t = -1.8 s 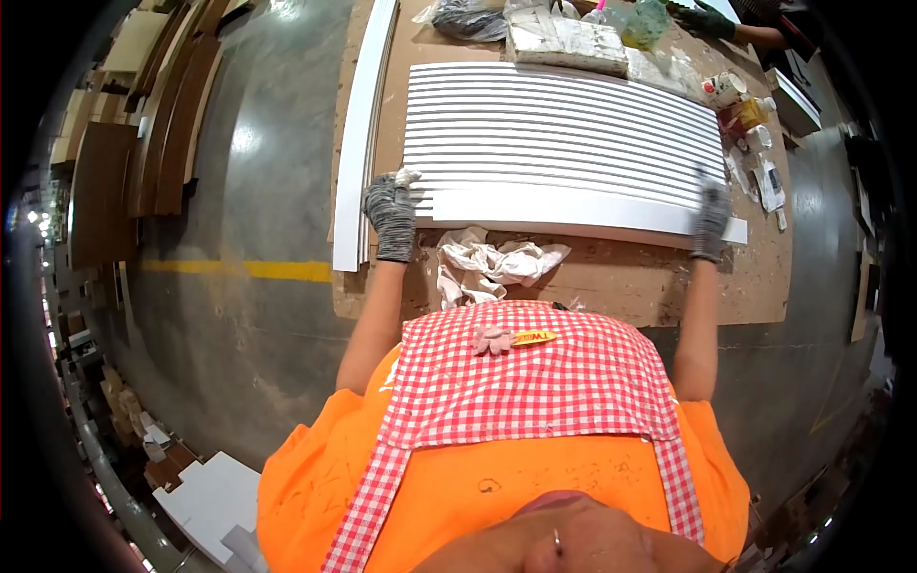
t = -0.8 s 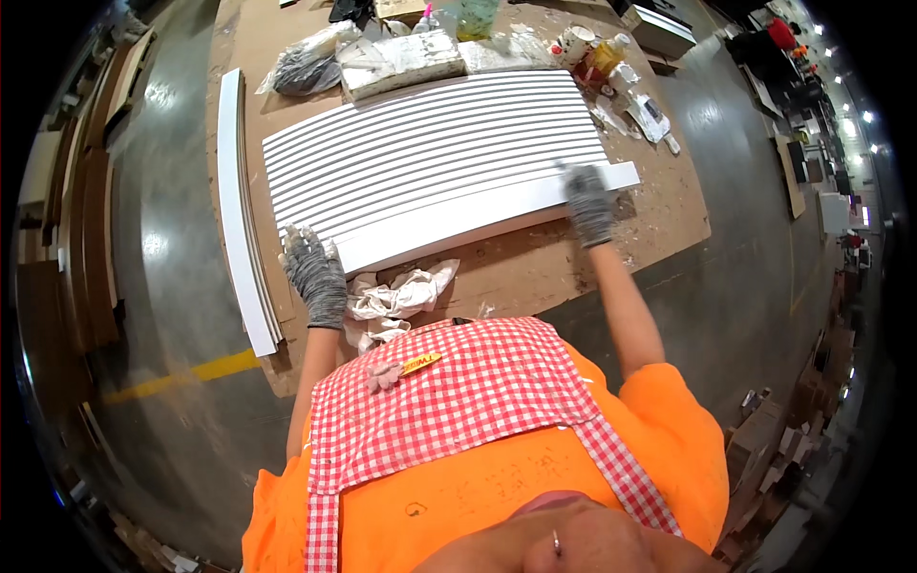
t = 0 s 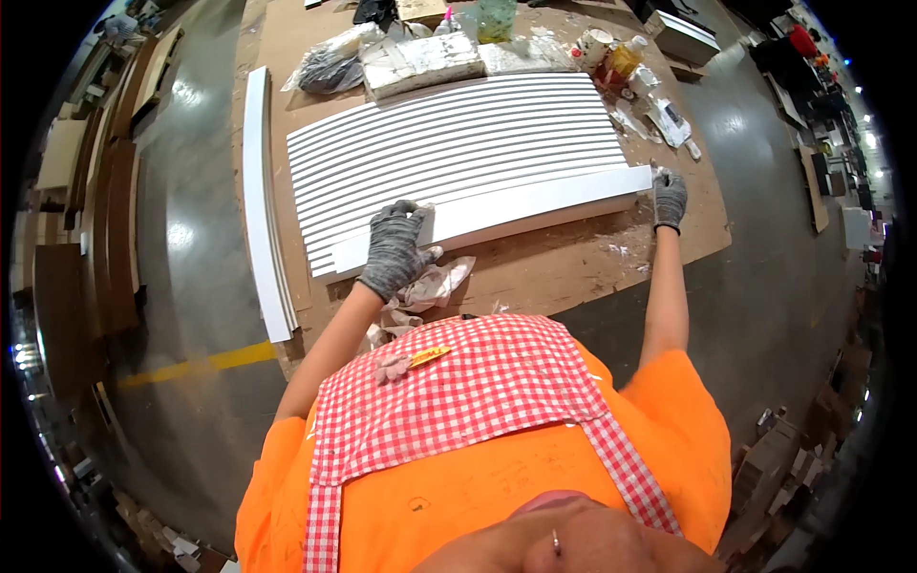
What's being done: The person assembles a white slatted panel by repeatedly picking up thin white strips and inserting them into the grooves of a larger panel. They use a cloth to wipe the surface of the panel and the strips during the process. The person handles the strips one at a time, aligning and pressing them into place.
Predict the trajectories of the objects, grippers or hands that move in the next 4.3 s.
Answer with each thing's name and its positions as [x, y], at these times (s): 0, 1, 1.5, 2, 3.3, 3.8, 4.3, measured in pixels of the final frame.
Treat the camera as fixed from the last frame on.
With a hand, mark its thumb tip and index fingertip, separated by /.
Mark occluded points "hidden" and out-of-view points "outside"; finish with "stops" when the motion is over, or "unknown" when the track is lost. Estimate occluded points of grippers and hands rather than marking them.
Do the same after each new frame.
thin white strip: [497, 208] [210, 233] [229, 196] [238, 205] [277, 197] [251, 224] [251, 224]
small metal blade: [655, 170] [679, 231] [678, 228] [679, 227] [673, 226] [664, 210] [665, 195]
left hand: [437, 251]/[427, 211] [279, 281]/[244, 272] [275, 238]/[249, 240] [278, 236]/[252, 235] [286, 241]/[261, 230] [296, 278]/[286, 271] [312, 266]/[309, 254]
right hand: [668, 174]/[670, 176] [677, 232]/[676, 232] [675, 229]/[674, 231] [675, 230]/[674, 230] [667, 231]/[670, 234] [663, 215]/[663, 217] [661, 199]/[653, 196]

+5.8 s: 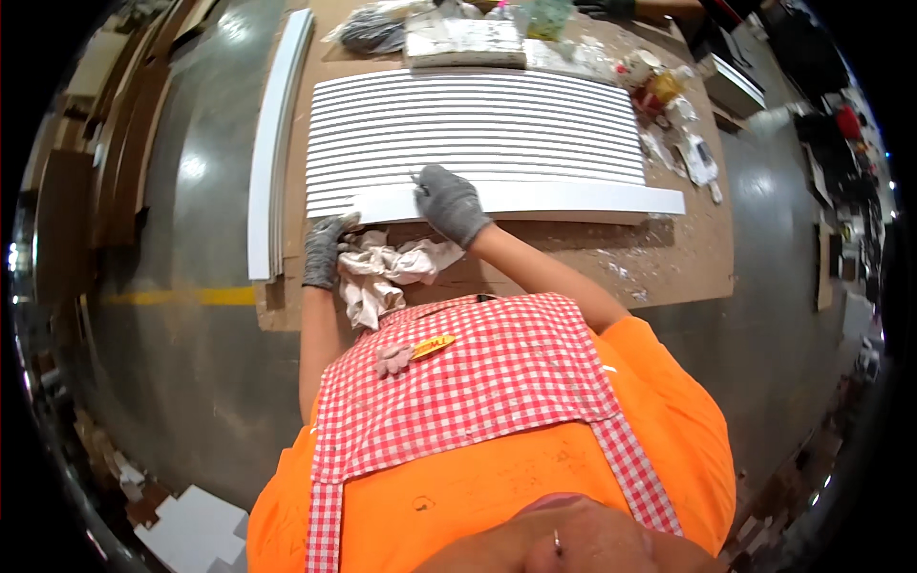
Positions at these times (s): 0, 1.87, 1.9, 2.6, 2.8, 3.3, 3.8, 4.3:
small metal blade: [415, 178] [435, 184] [428, 182] [365, 190] [364, 189] [353, 184] [504, 175] [670, 191]
left hand: [352, 219]/[353, 221] [368, 217]/[361, 209] [369, 216]/[362, 208] [366, 218]/[361, 210] [366, 219]/[360, 211] [362, 223]/[356, 213] [355, 200]/[350, 196] [349, 198]/[345, 195]
right hand: [423, 190]/[422, 182] [452, 177]/[442, 176] [445, 177]/[436, 176] [384, 183]/[374, 182] [381, 187]/[374, 184] [366, 185]/[369, 182] [508, 194]/[502, 181] [674, 190]/[678, 192]

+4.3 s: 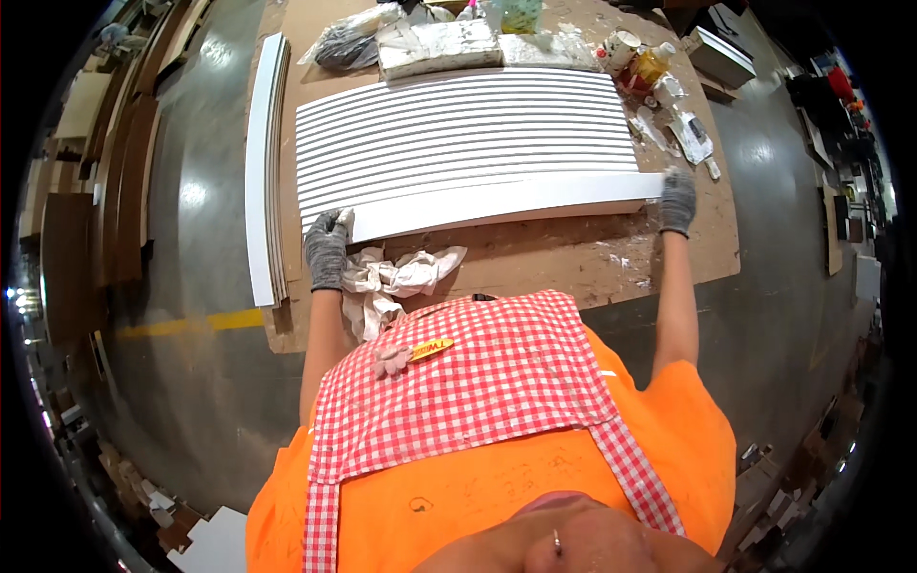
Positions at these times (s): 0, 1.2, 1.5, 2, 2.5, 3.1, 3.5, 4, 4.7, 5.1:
thin white strip: [509, 193] [529, 192] stops
small metal blade: [668, 173] [706, 191] [663, 157] [459, 173] [449, 190] [381, 206] [368, 207] [362, 191] [706, 187] [693, 181]
left hand: [343, 217]/[339, 214] [354, 240]/[350, 226] [357, 237]/[340, 215] [399, 247]/[375, 219] [387, 232]/[366, 224] [388, 233]/[362, 213] [388, 233]/[363, 212] [371, 233]/[355, 215] [357, 213]/[356, 215] [357, 213]/[355, 216]
right hand: [671, 171]/[676, 173] [706, 193]/[699, 189] [655, 160]/[649, 169] [467, 175]/[456, 170] [464, 187]/[454, 182] [398, 203]/[388, 198] [387, 205]/[380, 202] [374, 192]/[381, 186] [702, 185]/[704, 188] [693, 177]/[696, 177]

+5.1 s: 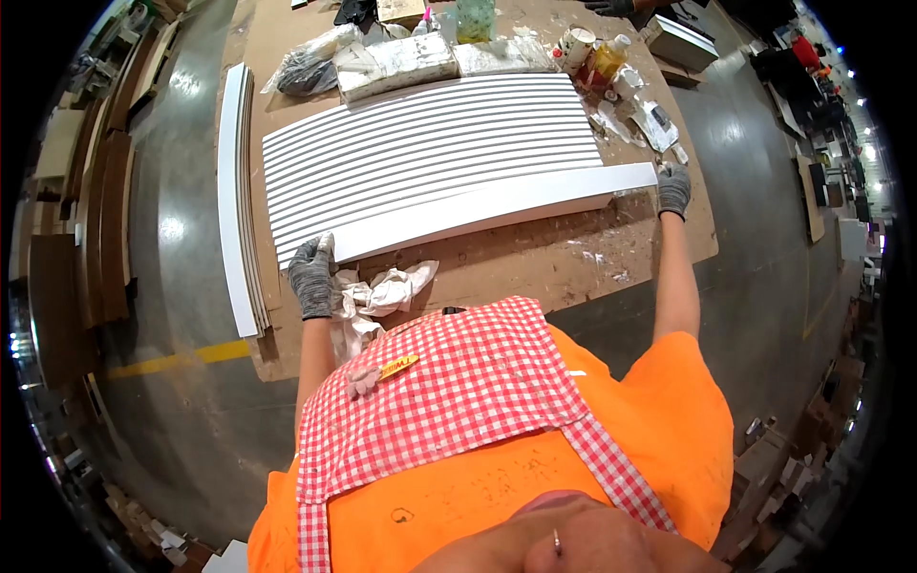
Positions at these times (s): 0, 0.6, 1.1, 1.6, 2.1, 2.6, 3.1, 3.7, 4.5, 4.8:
thin white strip: [494, 199] [492, 201] [492, 198] [488, 200] [475, 200] [485, 197] [498, 197] [494, 206] stops
small metal blade: [659, 168] [543, 165] [662, 162] [546, 171] [322, 256] [432, 193] [655, 168] [397, 60] stops
left hand: [328, 238]/[327, 240] [325, 240]/[324, 244] [327, 238]/[327, 242] [277, 275]/[287, 274] [307, 279]/[309, 271] [368, 254]/[348, 225] [330, 248]/[312, 228] [322, 243]/[315, 228] [321, 239]/[315, 222] [317, 247]/[314, 232]
right hand: [659, 163]/[662, 163] [552, 171]/[552, 174] [666, 164]/[666, 165] [556, 178]/[557, 178] [336, 259]/[337, 254] [439, 196]/[435, 189] [655, 170]/[653, 168] [402, 63]/[402, 63] [658, 127]/[668, 120] [645, 121]/[654, 122]

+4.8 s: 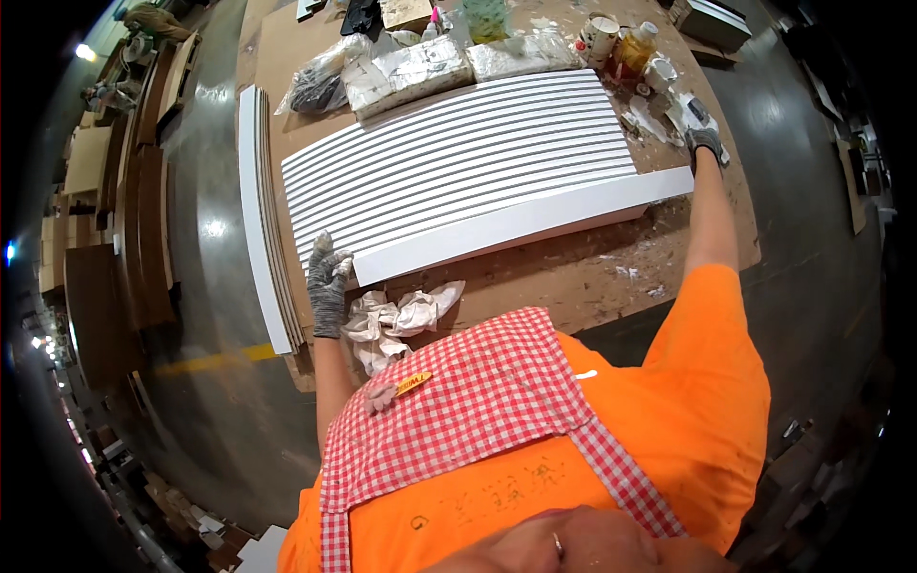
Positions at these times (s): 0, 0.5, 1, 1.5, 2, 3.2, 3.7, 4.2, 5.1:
putty-covered scraper: [696, 113] [694, 69] [675, 61] [671, 72] [669, 74] [352, 262] [351, 261] [337, 273] [341, 270]
left hand: [347, 265]/[343, 250] [349, 261]/[348, 252] [350, 264]/[347, 253] [350, 264]/[348, 251] [331, 269]/[324, 251] [345, 341]/[355, 349] stops
right hand: [686, 114]/[695, 115] [693, 69]/[696, 69] [682, 60]/[684, 62] [682, 68]/[683, 70] [683, 72]/[687, 77] [388, 229]/[385, 230] [386, 226]/[382, 223] [386, 242]/[375, 241] [388, 242]/[380, 241]

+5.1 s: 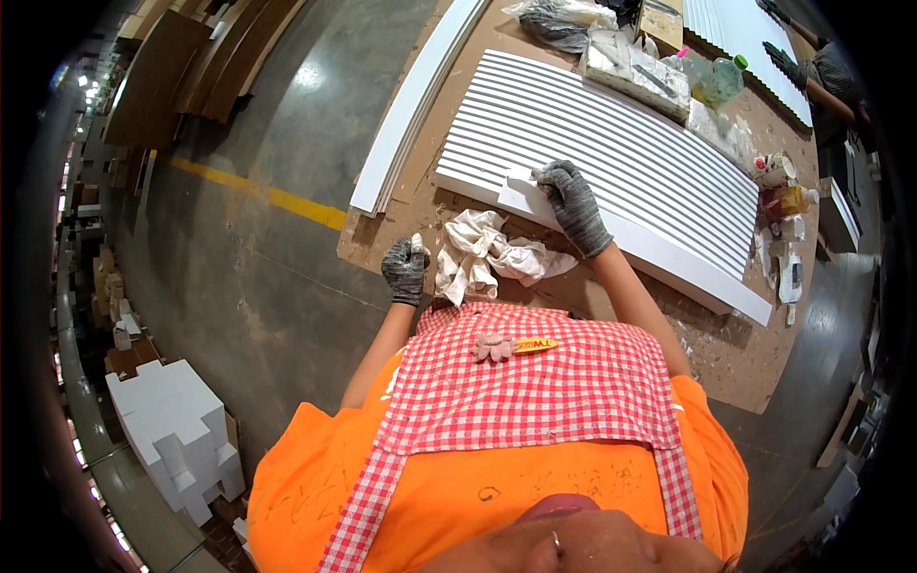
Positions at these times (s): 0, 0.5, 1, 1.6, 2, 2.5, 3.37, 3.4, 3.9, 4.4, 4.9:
crumpled white cloth: [493, 255] [493, 255] [493, 255] [493, 255] [493, 255] [506, 255] [473, 159] [463, 159] [484, 171] [574, 207] [697, 288]
putty-covered scraper: [521, 176] [525, 178] [514, 182] [704, 167] [788, 264] [796, 275] stops
left hand: [419, 240]/[418, 253] [418, 237]/[416, 250] [404, 241]/[404, 246] [399, 241]/[399, 245] [392, 250]/[391, 252] [498, 257]/[491, 226] [464, 176]/[470, 164] [453, 172]/[461, 158] [492, 185]/[498, 176] [550, 170]/[557, 167] [538, 219]/[548, 166]
right hand: [544, 185]/[541, 179] [547, 185]/[542, 177] [534, 187]/[531, 181] [702, 180]/[700, 164] [798, 260]/[791, 269] [764, 238]/[770, 232] [713, 217]/[722, 212] [713, 217]/[722, 212] [718, 228]/[726, 225] [566, 208]/[581, 179] [719, 267]/[732, 265]

